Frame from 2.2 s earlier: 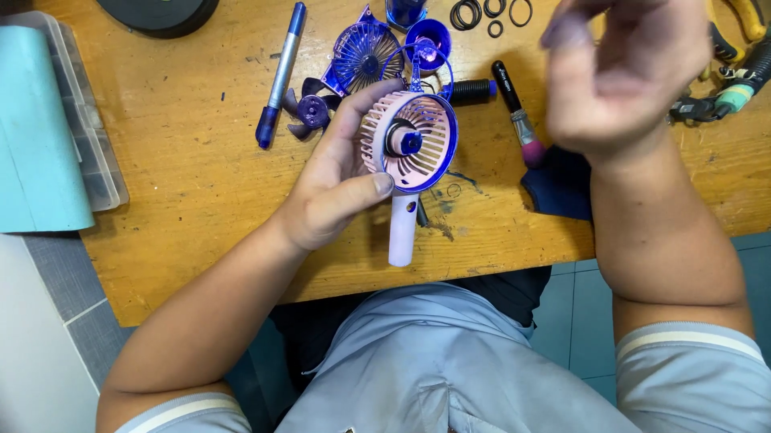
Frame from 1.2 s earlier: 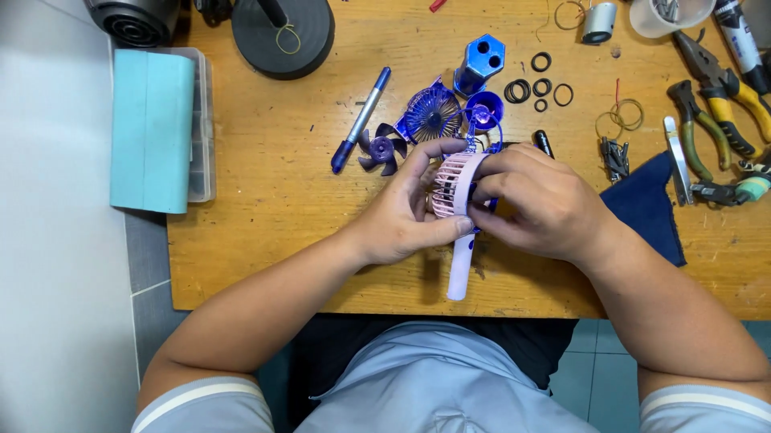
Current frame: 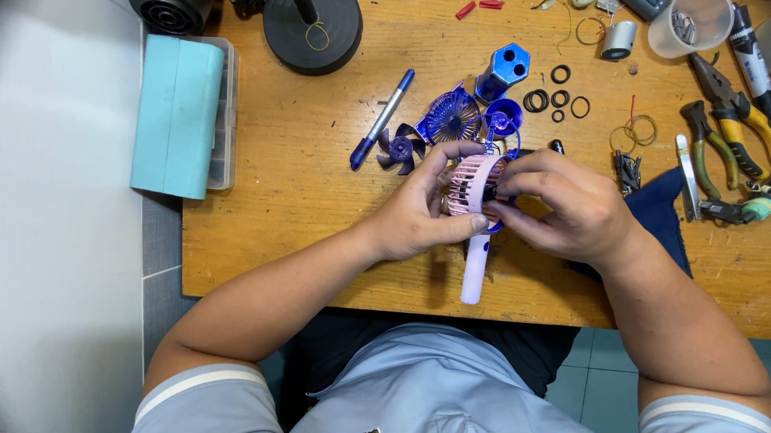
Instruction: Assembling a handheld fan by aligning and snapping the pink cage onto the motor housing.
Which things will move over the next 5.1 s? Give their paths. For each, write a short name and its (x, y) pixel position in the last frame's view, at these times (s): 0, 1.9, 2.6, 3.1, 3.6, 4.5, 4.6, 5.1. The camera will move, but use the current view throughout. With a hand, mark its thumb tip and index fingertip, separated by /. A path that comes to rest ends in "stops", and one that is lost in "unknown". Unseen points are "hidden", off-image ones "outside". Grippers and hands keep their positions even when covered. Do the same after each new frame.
pink handheld fan body: (476, 200) (487, 213) (484, 203) (473, 187) (481, 191) (479, 191) (479, 193) (482, 197)
large black rubber ring: (490, 192) hidden hidden hidden hidden (530, 71) stops
left hand: (480, 220)/(479, 147) (481, 240)/(489, 167) (472, 224)/(484, 153) (470, 213)/(476, 136) (486, 234)/(473, 147) (484, 224)/(476, 150) (486, 226)/(476, 149) (487, 228)/(482, 153)

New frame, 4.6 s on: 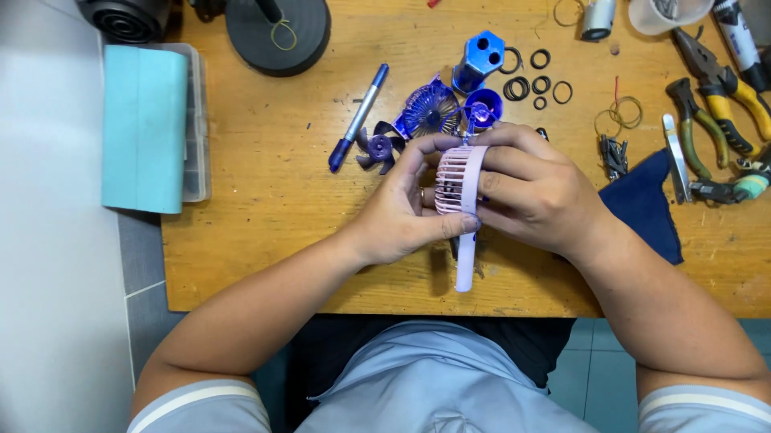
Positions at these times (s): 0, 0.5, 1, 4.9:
left hand: (470, 224)/(457, 145) (472, 226)/(463, 148) (471, 221)/(462, 146) (444, 213)/(455, 143)
right hand: (458, 203)/(460, 180) (464, 204)/(465, 181) (464, 208)/(464, 183) (506, 163)/(509, 154)

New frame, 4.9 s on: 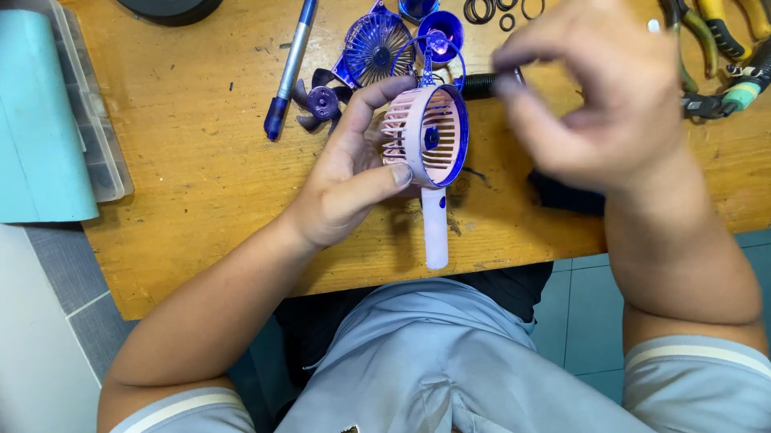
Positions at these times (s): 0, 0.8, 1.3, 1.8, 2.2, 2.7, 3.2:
pink handheld fan body: (426, 146) (433, 146) (426, 153) (429, 153) (431, 152) (434, 153) (437, 158)
left hand: (405, 175)/(410, 85) (433, 189)/(419, 96) (426, 188)/(417, 104) (428, 188)/(420, 102) (428, 183)/(421, 98) (432, 183)/(426, 96) (436, 176)/(430, 88)
right hand: (470, 104)/(474, 93) (426, 148)/(422, 128) (423, 159)/(414, 140) (429, 146)/(422, 140) (427, 154)/(422, 141) (431, 153)/(436, 143) (425, 150)/(432, 142)

